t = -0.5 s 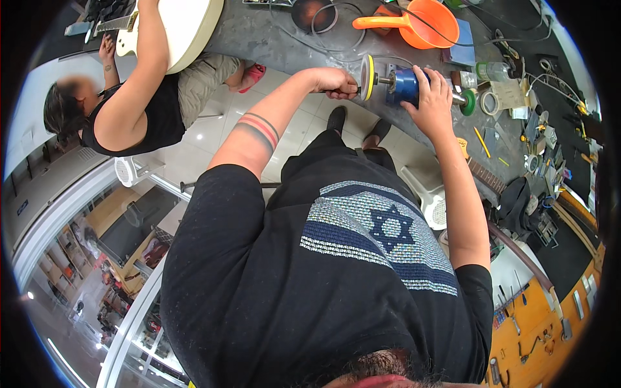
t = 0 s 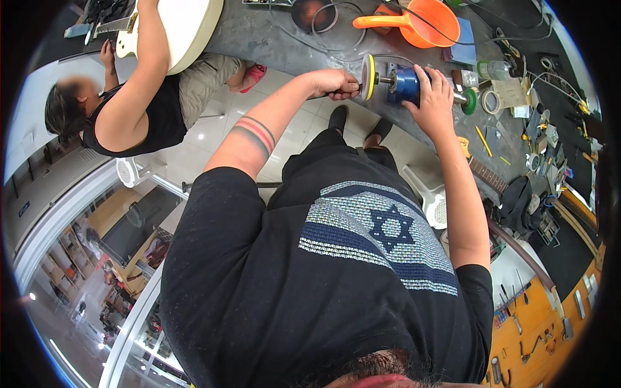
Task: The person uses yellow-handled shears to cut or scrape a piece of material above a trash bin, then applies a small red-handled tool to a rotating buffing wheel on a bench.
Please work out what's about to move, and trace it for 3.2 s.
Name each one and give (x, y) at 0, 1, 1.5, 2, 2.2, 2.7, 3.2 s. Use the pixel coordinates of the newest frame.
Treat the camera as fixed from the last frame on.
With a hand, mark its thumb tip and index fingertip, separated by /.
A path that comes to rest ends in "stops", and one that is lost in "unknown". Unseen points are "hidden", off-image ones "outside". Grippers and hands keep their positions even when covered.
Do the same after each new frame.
small red-handled tool: (343, 91) (356, 79) (357, 81) (359, 83) (359, 84) (359, 86) (356, 80)
left hand: (359, 88)/(352, 96) (356, 81)/(352, 86) (345, 86)/(349, 86) (345, 89)/(351, 87) (346, 89)/(353, 86) (347, 89)/(354, 86) (356, 79)/(354, 86)

